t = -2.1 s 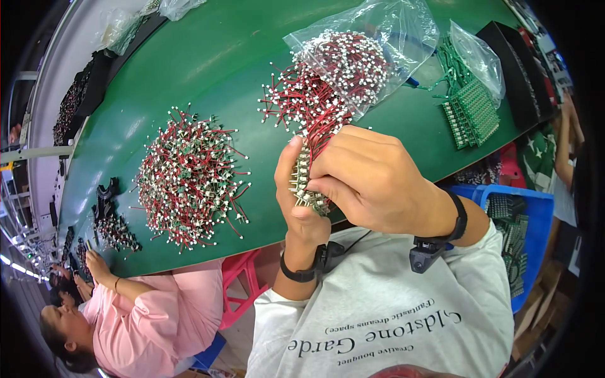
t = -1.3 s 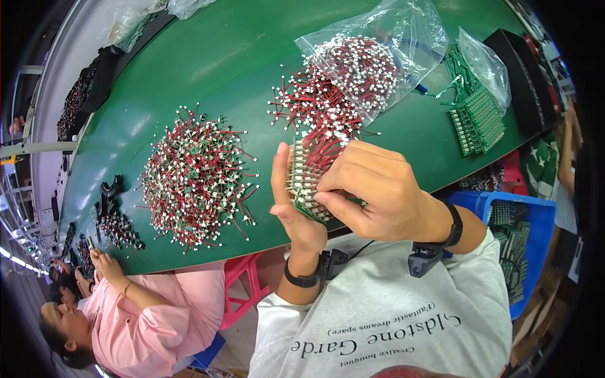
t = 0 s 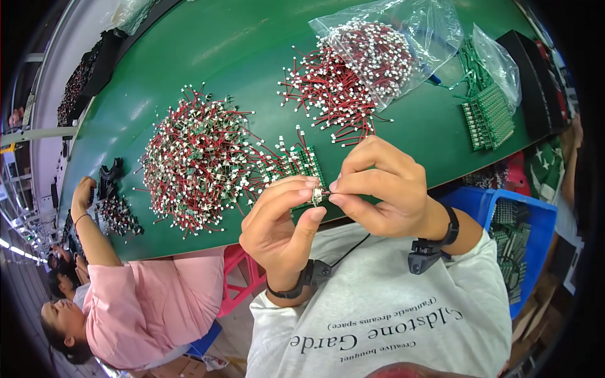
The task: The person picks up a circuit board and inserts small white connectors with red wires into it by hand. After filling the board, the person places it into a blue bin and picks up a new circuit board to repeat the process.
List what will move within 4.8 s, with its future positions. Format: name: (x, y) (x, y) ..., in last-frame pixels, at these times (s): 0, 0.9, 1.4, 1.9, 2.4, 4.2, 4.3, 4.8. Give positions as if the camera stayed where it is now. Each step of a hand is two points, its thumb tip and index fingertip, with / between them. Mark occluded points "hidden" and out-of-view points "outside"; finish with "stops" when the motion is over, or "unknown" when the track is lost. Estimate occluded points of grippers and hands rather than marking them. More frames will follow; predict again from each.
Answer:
green circuit board panel filled with red wires: (299, 168) (299, 168) (299, 168) (299, 168) (299, 168) (299, 168) (299, 168) (290, 202)
small green circuit board piece: (318, 196) (255, 207) (268, 205) (298, 203) (304, 202) (446, 145) (414, 147) (388, 156)
red wire with white connectors: hidden (378, 141) (372, 123) (336, 167) (315, 196) hidden hidden (262, 192)
left hand: (324, 207)/(306, 189) (258, 219)/(240, 203) (264, 220)/(255, 194) (298, 219)/(277, 197) (306, 216)/(282, 195) (298, 209)/(267, 170) (293, 204)/(272, 177) (263, 196)/(255, 190)
right hand: (339, 193)/(339, 187) (387, 157)/(380, 151) (371, 132)/(374, 122) (329, 216)/(334, 210) (329, 195)/(325, 195) (455, 149)/(455, 144) (430, 153)/(430, 149) (378, 174)/(378, 165)

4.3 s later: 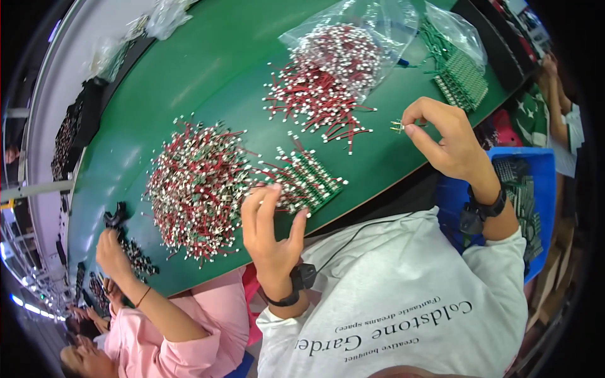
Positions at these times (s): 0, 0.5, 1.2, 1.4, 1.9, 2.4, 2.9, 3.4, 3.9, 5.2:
green circuit board panel filled with red wires: (307, 183) (302, 194) (364, 184) (400, 181) (537, 140) (497, 140) hidden hidden hidden hidden
small green circuit board piece: (399, 127) (378, 142) (415, 164) (446, 165) (497, 132) (521, 115) (533, 105) (373, 167) hidden (291, 186)
red wire with white connectors: hidden (269, 202) (362, 206) (390, 222) hidden hidden hidden hidden hidden (289, 213)
left hand: (301, 210)/(276, 186) (271, 207)/(263, 201) (359, 207)/(357, 207) (397, 206)/(401, 202) (367, 182)/(363, 177) (346, 168)/(349, 164) (368, 169)/(365, 165) (368, 183)/(366, 169) (314, 187)/(307, 178) (286, 192)/(286, 187)
right hand: (414, 128)/(414, 124) (373, 161)/(371, 153) (409, 172)/(389, 170) (438, 188)/(423, 179) (547, 140)/(547, 145) (518, 134)/(518, 137) (535, 110)/(535, 107) (377, 165)/(384, 166) (318, 175)/(323, 174) (289, 181)/(290, 184)

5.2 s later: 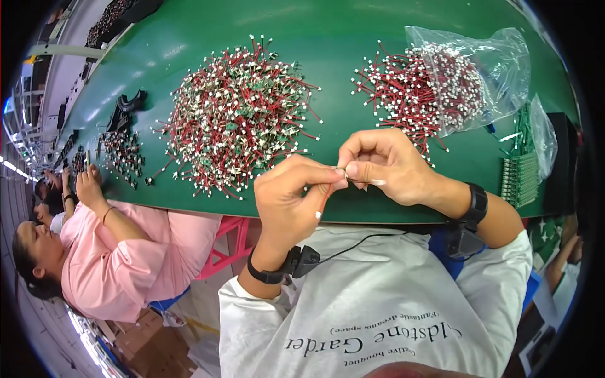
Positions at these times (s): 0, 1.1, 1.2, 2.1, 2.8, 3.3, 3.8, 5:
green circuit board panel with white sockets: (525, 179) (525, 179) (525, 179) (383, 186) (301, 166) (323, 174) (352, 154) (342, 182)
red wire with white connectors: hidden hidden hidden hidden (352, 70) (352, 127) (373, 102) (368, 143)
left hand: (332, 174)/(338, 171) (424, 202)/(448, 166) (433, 214)/(450, 184) (389, 218)/(399, 139) (247, 166)/(289, 116) (273, 181)/(311, 119) (301, 204)/(312, 109) (350, 219)/(339, 137)
right hand: (344, 168)/(341, 169) (534, 181)/(562, 141) (514, 190)/(544, 152) (424, 173)/(388, 164) (360, 69)/(359, 63) (357, 130)/(356, 123) (374, 106)/(370, 112) (372, 146)/(378, 145)

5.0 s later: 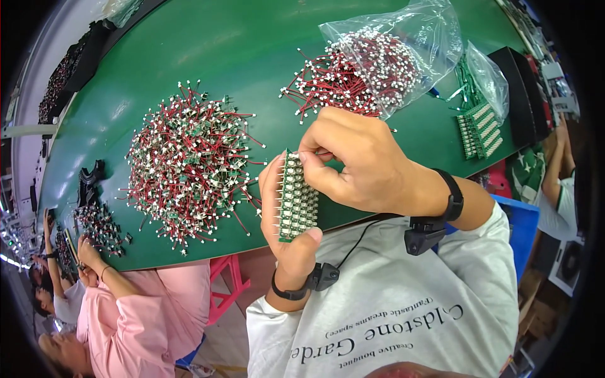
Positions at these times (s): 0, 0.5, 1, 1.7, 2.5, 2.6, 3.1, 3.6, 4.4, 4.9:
green circuit board panel with white sockets: (298, 197) (298, 198) (303, 202) (244, 212) (261, 176) (266, 174) (282, 173) (286, 173) (283, 178) (284, 178)
red wire with white connectors: (304, 154) (324, 155) (302, 163) (252, 156) (263, 119) (268, 117) hidden hidden hidden hidden
red wire with white connectors: hidden hidden hidden (287, 89) (296, 106) (299, 125) (282, 140) (285, 139) (305, 140) (297, 145)
left hand: (311, 231)/(281, 156) (307, 232)/(288, 154) (327, 231)/(287, 165) (251, 231)/(226, 176) (264, 193)/(247, 141) (272, 191)/(248, 140) (299, 200)/(259, 140) (304, 199)/(264, 138) (302, 202)/(261, 143) (303, 203)/(262, 144)
right hand: (310, 156)/(314, 153) (315, 158)/(322, 153) (315, 163)/(317, 160) (291, 88)/(291, 82) (295, 107)/(288, 100) (296, 131)/(290, 123) (286, 143)/(284, 136) (290, 143)/(291, 138) stops

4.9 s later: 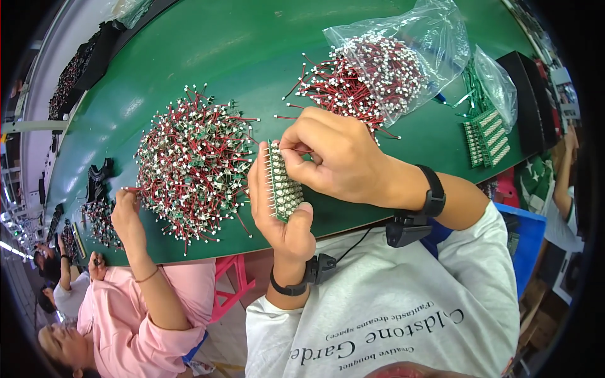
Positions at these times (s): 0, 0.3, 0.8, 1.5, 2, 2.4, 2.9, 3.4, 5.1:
green circuit board panel with white sockets: (285, 182) (284, 183) (281, 189) (223, 214) (264, 196) (280, 194) (282, 188) (293, 189) (278, 184)
red wire with white connectors: hidden hidden hidden (247, 169) (267, 133) (282, 135) hidden hidden hidden
red wire with white connectors: (298, 151) (308, 151) (279, 158) (275, 148) (272, 142) hidden hidden hidden hidden
red wire with white connectors: hidden hidden hidden (313, 147) (299, 157) (275, 167) (283, 162) (288, 161) (272, 161)
left hand: (303, 208)/(265, 148) (301, 213)/(266, 150) (303, 215)/(260, 153) (238, 226)/(197, 180) (274, 217)/(241, 158) (294, 218)/(257, 157) (305, 206)/(256, 156) (314, 206)/(263, 154) (297, 210)/(253, 150)
right hand: (287, 151)/(292, 145) (285, 153)/(290, 146) (287, 154)/(287, 149) (321, 145)/(306, 138) (293, 156)/(288, 150) (285, 171)/(279, 163) (286, 165)/(288, 156) (294, 161)/(297, 155) (276, 165)/(277, 156)

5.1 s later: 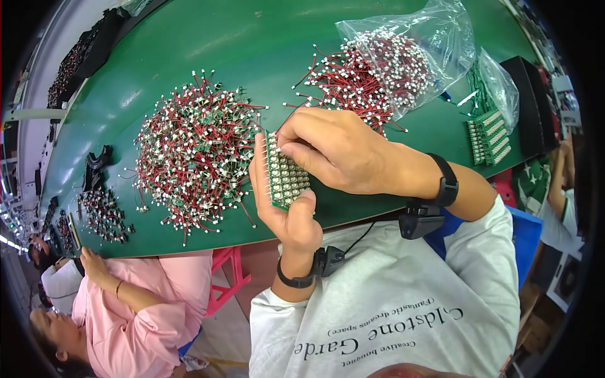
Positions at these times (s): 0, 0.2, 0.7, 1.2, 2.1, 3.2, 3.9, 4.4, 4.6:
green circuit board panel with white sockets: (286, 172) (285, 174) (287, 174) (288, 179) (253, 182) (280, 152) (282, 155) (261, 159) (242, 168)
red wire with white connectors: hidden hidden hidden hidden (258, 122) hidden hidden (261, 92) hidden
red wire with white connectors: hidden hidden hidden hidden (261, 130) hidden hidden (265, 102) hidden
red wire with white connectors: (283, 147) (284, 150) (286, 150) (290, 153) (260, 140) hidden hidden hidden hidden
red wire with white connectors: hidden hidden hidden hidden (306, 85) (301, 127) (300, 127) (278, 131) (268, 131)
left hand: (305, 199)/(261, 137) (306, 198)/(260, 138) (308, 197)/(262, 137) (308, 203)/(268, 144) (265, 203)/(234, 147) (302, 177)/(256, 116) (302, 177)/(260, 115) (282, 182)/(233, 125) (264, 183)/(211, 134)
right hand: (287, 151)/(289, 143) (290, 153)/(289, 145) (296, 150)/(294, 146) (302, 159)/(300, 150) (310, 88)/(311, 83) (291, 136)/(291, 123) (297, 134)/(300, 124) (295, 135)/(292, 125) (300, 135)/(295, 130)

